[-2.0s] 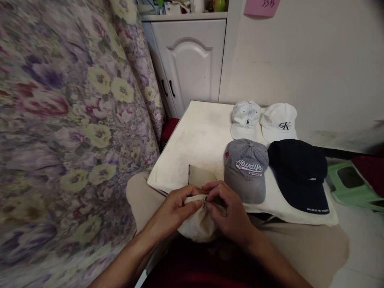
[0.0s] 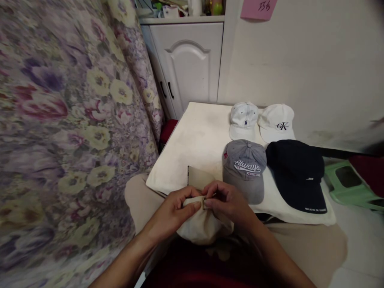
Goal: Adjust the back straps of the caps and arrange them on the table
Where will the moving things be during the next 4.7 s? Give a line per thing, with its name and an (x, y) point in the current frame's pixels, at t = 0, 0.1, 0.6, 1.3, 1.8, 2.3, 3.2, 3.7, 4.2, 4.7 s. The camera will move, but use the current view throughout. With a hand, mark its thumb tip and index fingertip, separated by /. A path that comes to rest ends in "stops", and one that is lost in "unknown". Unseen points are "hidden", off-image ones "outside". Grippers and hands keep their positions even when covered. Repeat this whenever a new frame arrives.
left hand: (205, 202)/(201, 206) (204, 202)/(201, 206) (203, 200)/(197, 205) (204, 198)/(199, 204) (204, 198)/(200, 204) (204, 199)/(199, 205) (201, 197)/(196, 203) (201, 195)/(199, 202) (206, 207)/(210, 198) (209, 207)/(208, 201)

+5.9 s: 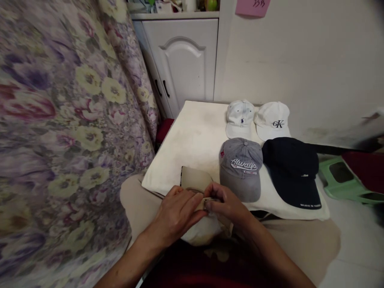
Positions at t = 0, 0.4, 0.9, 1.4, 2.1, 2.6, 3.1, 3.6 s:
left hand: (204, 208)/(204, 199) (202, 211)/(205, 196) (201, 212)/(206, 196) (200, 213)/(204, 198) (202, 213)/(194, 224) (201, 210)/(192, 224) (198, 216)/(187, 225) (200, 214)/(190, 224)
right hand: (205, 206)/(207, 200) (204, 208)/(206, 201) (203, 209)/(204, 201) (203, 212)/(203, 203) (203, 217)/(203, 204) (202, 218)/(202, 208) (200, 220)/(201, 207) (201, 222)/(202, 209)

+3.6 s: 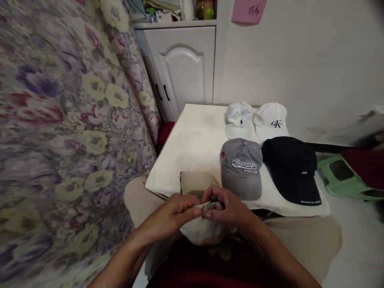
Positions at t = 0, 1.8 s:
beige baseball cap: (204, 218) (196, 215)
right hand: (205, 218)/(206, 206) (228, 181)/(220, 174)

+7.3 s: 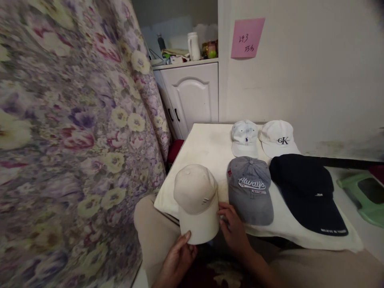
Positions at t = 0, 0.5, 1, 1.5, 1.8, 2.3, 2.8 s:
beige baseball cap: (196, 202) (197, 198) (191, 172) (210, 135) (209, 142) stops
left hand: (192, 233)/(189, 228) (193, 229)/(184, 209) (184, 195)/(177, 179) (203, 148)/(201, 141) (202, 154)/(201, 148) (203, 159)/(201, 155) (202, 158)/(201, 155)
right hand: (223, 222)/(217, 216) (223, 222)/(217, 218) (224, 221)/(217, 217) (223, 216)/(216, 213) stops

